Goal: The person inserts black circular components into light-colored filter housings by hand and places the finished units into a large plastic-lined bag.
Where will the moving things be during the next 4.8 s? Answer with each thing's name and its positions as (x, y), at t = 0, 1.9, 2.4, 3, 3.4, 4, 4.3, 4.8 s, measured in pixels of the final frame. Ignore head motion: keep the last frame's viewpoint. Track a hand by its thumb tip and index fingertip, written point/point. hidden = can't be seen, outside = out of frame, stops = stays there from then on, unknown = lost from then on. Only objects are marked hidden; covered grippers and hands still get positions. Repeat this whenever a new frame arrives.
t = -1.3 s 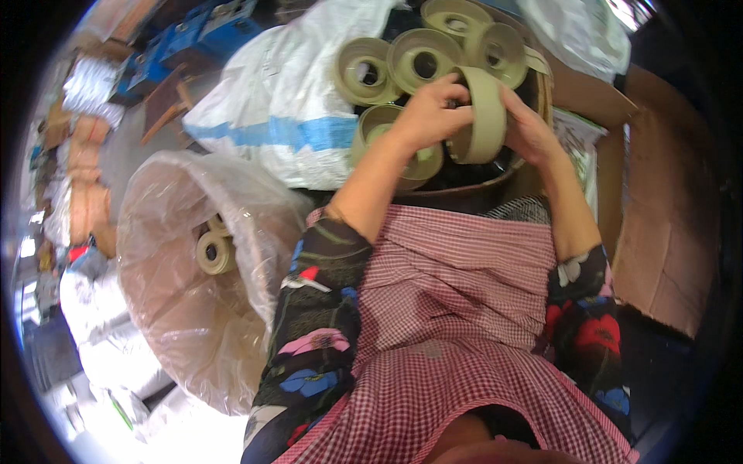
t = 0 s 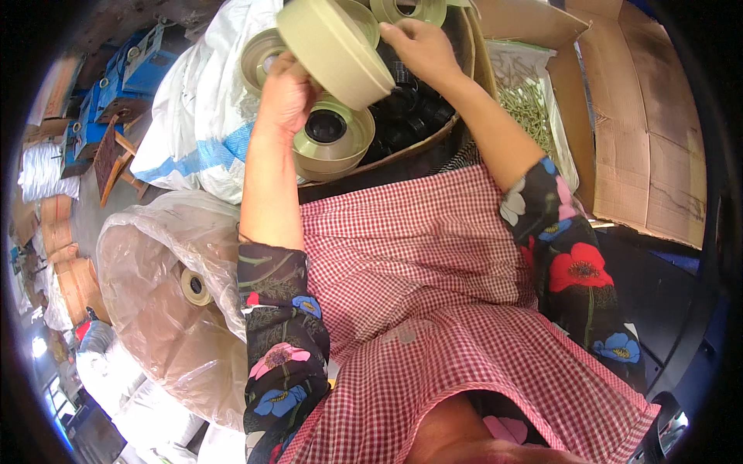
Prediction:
beige filter housing: (337, 52) (334, 115) (334, 115) (334, 115) (334, 115) (334, 115) (334, 115) (303, 109)
beige filter housing: (358, 23) (419, 72) (402, 59) (375, 163) (372, 113) (331, 100) (333, 99) (333, 74)
stack of beige filter housings: (330, 135) (330, 135) (330, 135) (330, 135) (330, 135) (330, 135) (330, 135) (293, 137)
black circular insert: hidden (358, 49) (338, 67) hidden hidden hidden hidden hidden
left hand: (320, 49)/(328, 42) (370, 59)/(357, 69) (350, 88)/(336, 88) (373, 144)/(391, 110) (350, 113)/(338, 88) (358, 118)/(332, 90) (346, 154)/(354, 112) (370, 126)/(355, 104)
right hand: (381, 33)/(387, 37) (424, 108)/(428, 81) (406, 66)/(408, 61) (423, 219)/(396, 147) (404, 108)/(419, 136) (367, 61)/(357, 88) (370, 62)/(346, 93) (367, 66)/(352, 87)

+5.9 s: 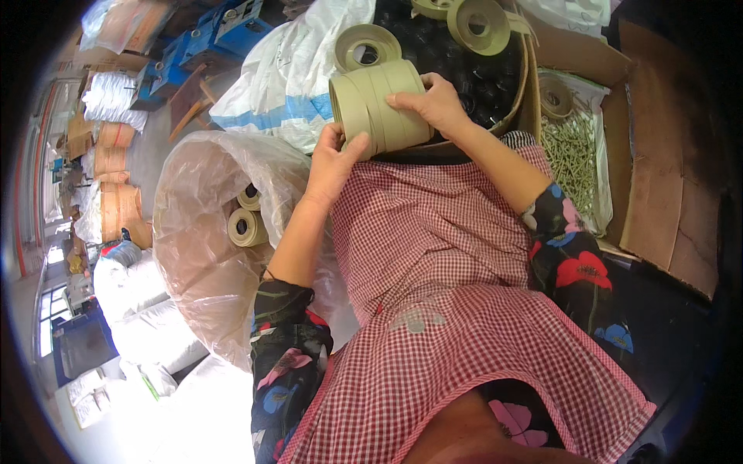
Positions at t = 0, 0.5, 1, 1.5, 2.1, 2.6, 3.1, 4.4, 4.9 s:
beige filter housing: (367, 111) (303, 200) (275, 247) (286, 259) hidden hidden hidden hidden hidden
beige filter housing: (347, 116) (297, 201) (276, 244) (287, 258) hidden hidden hidden hidden hidden
stack of beige filter housings: (401, 104) (176, 213) (259, 263) (274, 266) (256, 272) (238, 255) stops
beige filter housing: (367, 51) (367, 51) (367, 51) (367, 51) (367, 51) (367, 51) (449, 49) (447, 44) (412, 53)
black circular insert: hidden hidden hidden hidden hidden hidden hidden (444, 94) (373, 62)
left hand: (364, 136)/(352, 122) (170, 201)/(185, 166) (261, 275)/(260, 259) (290, 283)/(292, 268) (256, 284)/(263, 266) (191, 202)/(192, 190) (415, 98)/(410, 88) (457, 105)/(438, 90) (398, 59)/(398, 54)
right hand: (391, 100)/(409, 86) (203, 240)/(173, 225) (281, 243)/(273, 230) (268, 252)/(271, 231) (272, 259)/(264, 241) (348, 85)/(357, 63) (462, 27)/(460, 13) (482, 21)/(472, 25) (439, 43)/(431, 54)

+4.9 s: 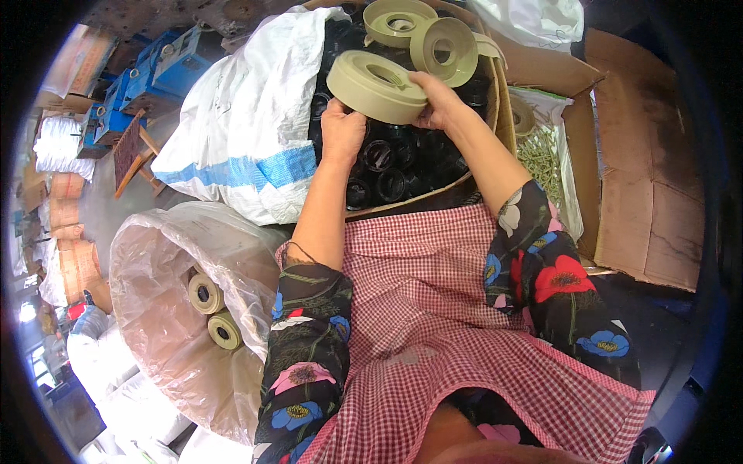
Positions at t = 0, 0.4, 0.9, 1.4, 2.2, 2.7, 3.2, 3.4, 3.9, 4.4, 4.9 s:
beige filter housing: (376, 86) (379, 86) (361, 104) (357, 105) (393, 162) stops
beige filter housing: (443, 51) (443, 51) (443, 51) (443, 51) (430, 40) (444, 54) (379, 77) (398, 87) (368, 90) (377, 96) (392, 136)
black circular insert: (346, 108) (365, 98) hidden hidden (393, 161) (393, 161) (393, 161) (393, 161) (393, 161) (393, 161) hidden
black circular insert: hidden hidden hidden hidden (362, 94) (356, 97) (375, 87) (386, 82) (387, 99) (389, 116) (390, 132)
left hand: (370, 99)/(366, 92) (378, 106)/(357, 84) (356, 90)/(365, 95) (354, 93)/(362, 98) (376, 104)/(364, 101) (365, 100)/(351, 89) (367, 73)/(365, 61) (377, 64)/(375, 68) (371, 80)/(377, 82) (377, 85)/(382, 95) (400, 147)/(381, 115)
right hand: (407, 73)/(397, 84) (381, 88)/(373, 90) (374, 82)/(364, 79) (370, 80)/(366, 81) (437, 41)/(436, 30) (485, 48)/(478, 44) (399, 74)/(390, 84) (405, 67)/(390, 77) (385, 79)/(379, 54) (387, 64)/(384, 84) (430, 55)/(431, 66)

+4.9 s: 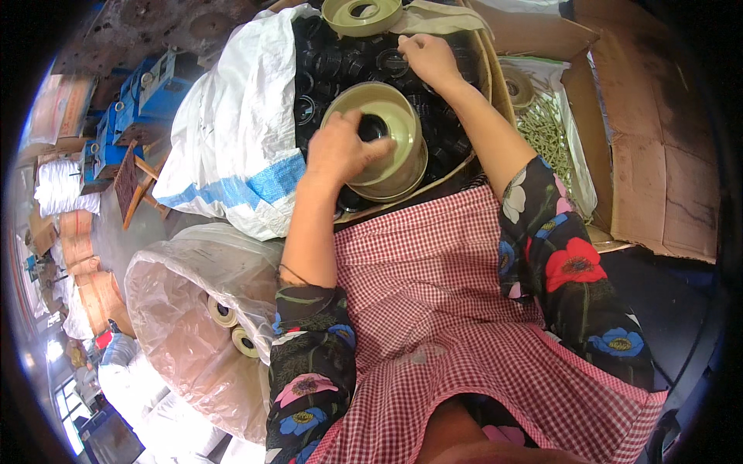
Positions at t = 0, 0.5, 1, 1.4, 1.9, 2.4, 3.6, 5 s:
beige filter housing: (392, 183) (392, 183) (392, 183) (392, 183) (392, 183) (392, 183) (242, 148) hidden
beige filter housing: (374, 132) (378, 160) (378, 160) (378, 160) (378, 160) (378, 160) (238, 141) hidden
beige filter housing: (361, 12) (354, 14) (382, 40) (366, 96) (323, 136) (331, 122) (188, 246) hidden
black circular insert: (371, 129) (375, 155) (375, 155) (375, 155) (375, 155) (375, 155) hidden hidden
black circular insert: hidden hidden (298, 113) (344, 91) (330, 97) (318, 102) hidden hidden
left hand: (383, 144)/(358, 113) (324, 107)/(316, 106) (306, 122)/(293, 124) (360, 112)/(345, 102) (340, 99)/(355, 92) (334, 106)/(320, 92) (263, 206)/(237, 146) unknown
right hand: (400, 39)/(404, 49) (367, 30)/(372, 23) (443, 4)/(426, 2) (378, 71)/(356, 74) (378, 105)/(359, 72) (381, 87)/(398, 114) (282, 158)/(287, 77) (237, 365)/(237, 348)

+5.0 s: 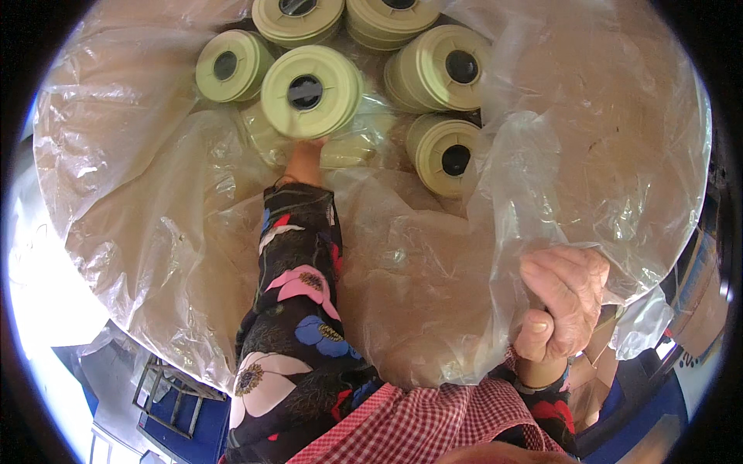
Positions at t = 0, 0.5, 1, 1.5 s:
beige filter housing: hidden hidden (264, 140) (552, 241)
black circular insert: hidden hidden (260, 145) (553, 241)
right hand: (523, 313)/(528, 266) (517, 323)/(520, 271) (503, 325)/(512, 278) (487, 334)/(491, 306)

